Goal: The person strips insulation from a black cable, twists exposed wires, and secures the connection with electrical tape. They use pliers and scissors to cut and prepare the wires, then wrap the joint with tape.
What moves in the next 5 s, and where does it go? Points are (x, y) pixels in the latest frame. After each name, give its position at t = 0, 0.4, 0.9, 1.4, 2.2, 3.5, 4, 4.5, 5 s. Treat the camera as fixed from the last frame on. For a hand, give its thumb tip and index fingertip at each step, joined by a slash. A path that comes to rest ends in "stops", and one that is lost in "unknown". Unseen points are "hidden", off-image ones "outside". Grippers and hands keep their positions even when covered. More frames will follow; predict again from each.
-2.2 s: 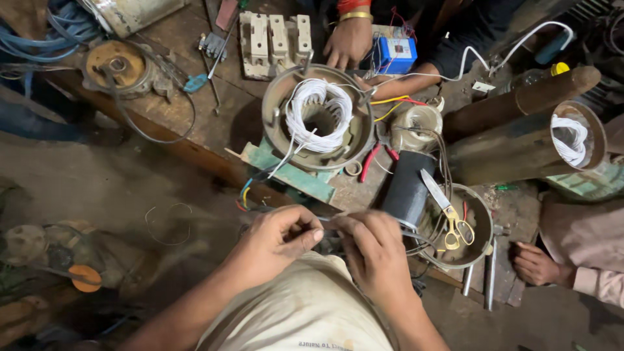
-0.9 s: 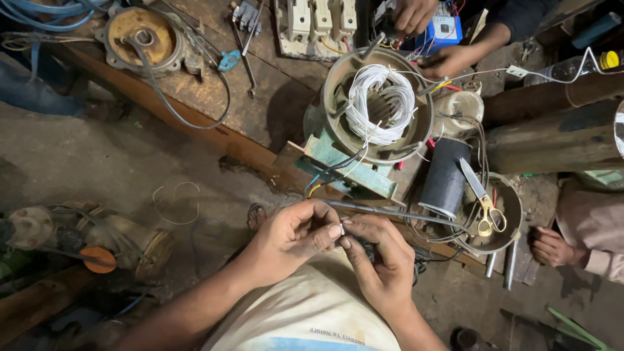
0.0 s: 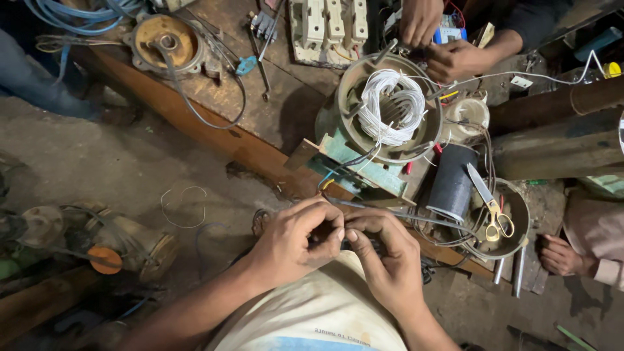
grey-black insulating tape strip: (343, 236) (363, 228) (360, 242) (367, 241) (442, 208) (388, 179) (393, 191) (421, 210) (405, 138)
black cable with red, yellow and blue wires: (327, 183) (327, 183) (327, 183) (327, 183) (339, 171) (367, 165) (370, 162) (373, 164) (372, 167)
left hand: (340, 237)/(336, 224) (326, 237)/(324, 234) (354, 249)/(352, 238) (360, 248)/(359, 237) (366, 191)/(357, 179) (385, 160)/(374, 160) (390, 156)/(384, 148) (393, 172)/(393, 161) (399, 182)/(394, 171)
right hand: (350, 235)/(353, 229) (402, 218)/(395, 220) (364, 252)/(372, 242) (385, 250)/(380, 235) (457, 200)/(452, 193) (385, 162)/(380, 155) (391, 164)/(390, 162) (401, 166)/(409, 165) (389, 144)/(392, 134)

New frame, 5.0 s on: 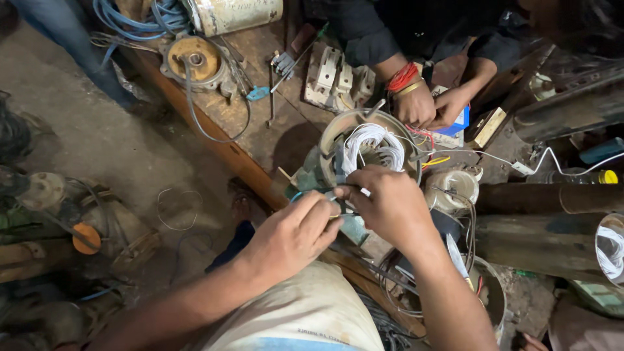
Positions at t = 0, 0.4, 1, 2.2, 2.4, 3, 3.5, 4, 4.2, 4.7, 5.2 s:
grey-black insulating tape strip: (359, 191) (368, 224) (346, 171) (332, 240) (352, 258) (342, 227) (340, 188) (349, 237) (349, 205) (343, 245) (340, 181)
left hand: (338, 231)/(334, 218) (337, 222)/(341, 219) (335, 226)/(336, 208) (330, 220)/(339, 217) (322, 219)/(319, 214) (328, 222)/(330, 221) (330, 227)/(331, 209) (325, 220)/(331, 215) (322, 226)/(323, 216) (330, 222)/(334, 219) (326, 227)/(326, 211)
right hand: (342, 193)/(348, 184) (357, 217)/(362, 211) (336, 190)/(346, 181) (345, 217)/(345, 212) (343, 213)/(347, 210) (349, 218)/(350, 206) (346, 194)/(341, 176) (340, 219)/(339, 217) (350, 209)/(342, 187) (352, 216)/(351, 205) (340, 192)/(340, 174)

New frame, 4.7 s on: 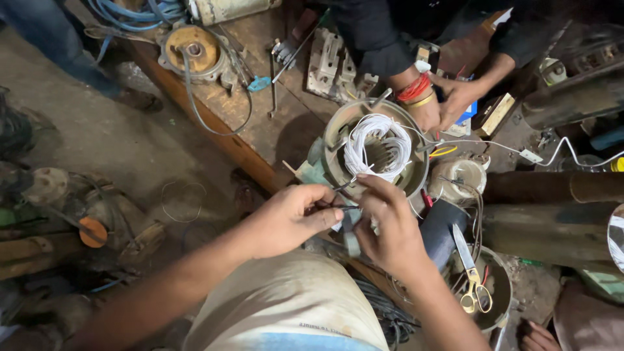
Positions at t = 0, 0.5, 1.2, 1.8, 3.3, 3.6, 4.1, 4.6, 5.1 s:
grey-black insulating tape strip: (351, 240) (347, 174) (348, 237) (355, 245) (339, 175) (350, 233) (337, 177) (335, 234) (346, 185)
left hand: (338, 217)/(341, 213) (333, 222)/(334, 206) (329, 228)/(332, 213) (340, 220)/(341, 220) (342, 224)/(345, 197) (338, 217)/(340, 211) (335, 223)/(336, 202) (332, 216)/(339, 212) (340, 224)/(340, 200)
right hand: (360, 210)/(360, 199) (347, 186)/(346, 167) (358, 203)/(350, 197) (359, 218)/(357, 203) (344, 179)/(349, 170) (355, 216)/(355, 203) (347, 180)/(342, 168) (346, 221)/(348, 219) (340, 183)/(342, 169)

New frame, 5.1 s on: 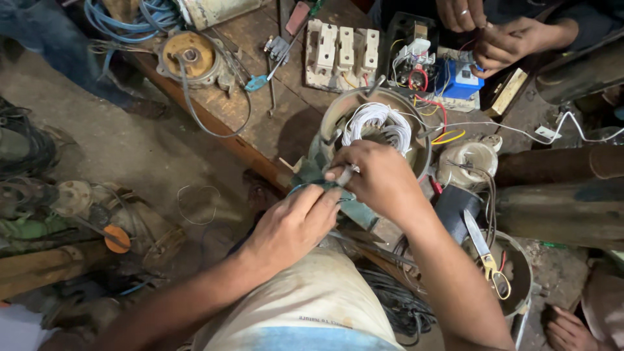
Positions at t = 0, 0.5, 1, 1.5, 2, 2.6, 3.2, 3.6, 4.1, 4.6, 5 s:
grey-black insulating tape strip: (343, 176) (332, 236) (336, 174) (323, 228) (326, 179) (329, 193) (345, 201) (319, 164) (321, 232) (327, 174) (364, 201)
left hand: (337, 216)/(335, 192) (322, 208)/(325, 196) (333, 210)/(332, 194) (323, 206)/(326, 190) (331, 206)/(333, 188) (326, 206)/(321, 181) (324, 207)/(318, 188) (328, 210)/(329, 195) (324, 204)/(329, 204) (329, 216)/(327, 200) (332, 208)/(332, 205)
right hand: (337, 175)/(338, 161) (344, 200)/(338, 199) (346, 177)/(337, 158) (341, 201)/(338, 199) (332, 174)/(333, 166) (343, 201)/(343, 191) (356, 212)/(358, 207) (332, 155)/(337, 145) (338, 208)/(341, 213) (334, 169)/(331, 159) (351, 198)/(349, 181)

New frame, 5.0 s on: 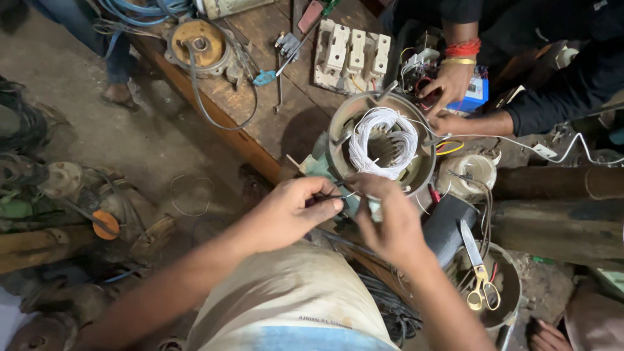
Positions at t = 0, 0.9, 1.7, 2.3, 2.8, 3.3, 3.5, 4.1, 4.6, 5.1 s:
grey-black insulating tape strip: (371, 205) (335, 180) (334, 181) (341, 193) (338, 179) (339, 187) (332, 171) (335, 188) (335, 173) (337, 187)
black cable with red, yellow and blue wires: (326, 198) (332, 194) (330, 191) (324, 187) (334, 191) (320, 186) (325, 183) (320, 186) (327, 185) (321, 187)
left hand: (337, 209)/(336, 206) (337, 210)/(338, 194) (335, 209)/(335, 191) (330, 198)/(332, 189) (334, 204)/(336, 193) (324, 198)/(324, 186) (321, 199)/(322, 188) (331, 194)/(332, 189) (331, 202)/(334, 187) (326, 196)/(328, 186)
right hand: (358, 200)/(358, 183) (344, 183)/(345, 174) (341, 179)/(344, 171) (351, 192)/(353, 190) (349, 183)/(350, 172) (349, 192)/(348, 186) (343, 173)/(341, 164) (344, 195)/(346, 188) (343, 179)/(345, 169) (348, 191)/(349, 186)

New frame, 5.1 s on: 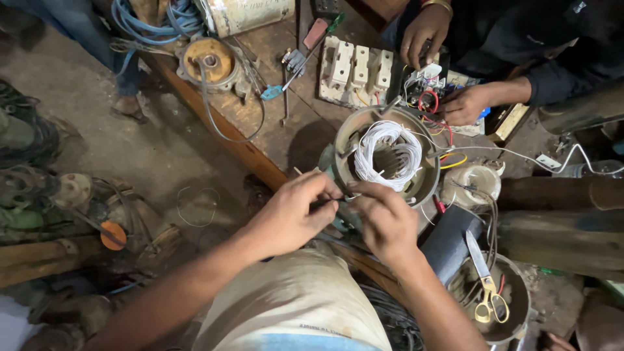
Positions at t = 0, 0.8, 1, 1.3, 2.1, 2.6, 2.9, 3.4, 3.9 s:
black cable with red, yellow and blue wires: (328, 199) (332, 208) (332, 210) (322, 213) (304, 219) (304, 219) (304, 219) (330, 211) (335, 214)
black electrical tape roll: hidden hidden hidden hidden (377, 266) (342, 277) (366, 218) (373, 236) (348, 210)
left hand: (333, 208)/(334, 199) (349, 204)/(343, 199) (353, 207)/(343, 201) (346, 214)/(336, 208) (364, 286)/(362, 261) (333, 270)/(329, 259) (316, 238)/(307, 204) (325, 223)/(321, 209) (328, 224)/(331, 199)
right hand: (354, 204)/(355, 198) (349, 210)/(344, 212) (349, 217)/(346, 223) (419, 306)/(418, 314) (385, 282)/(387, 276) (338, 298)/(347, 280) (385, 230)/(367, 213) (378, 246)/(367, 235) (341, 227)/(349, 225)

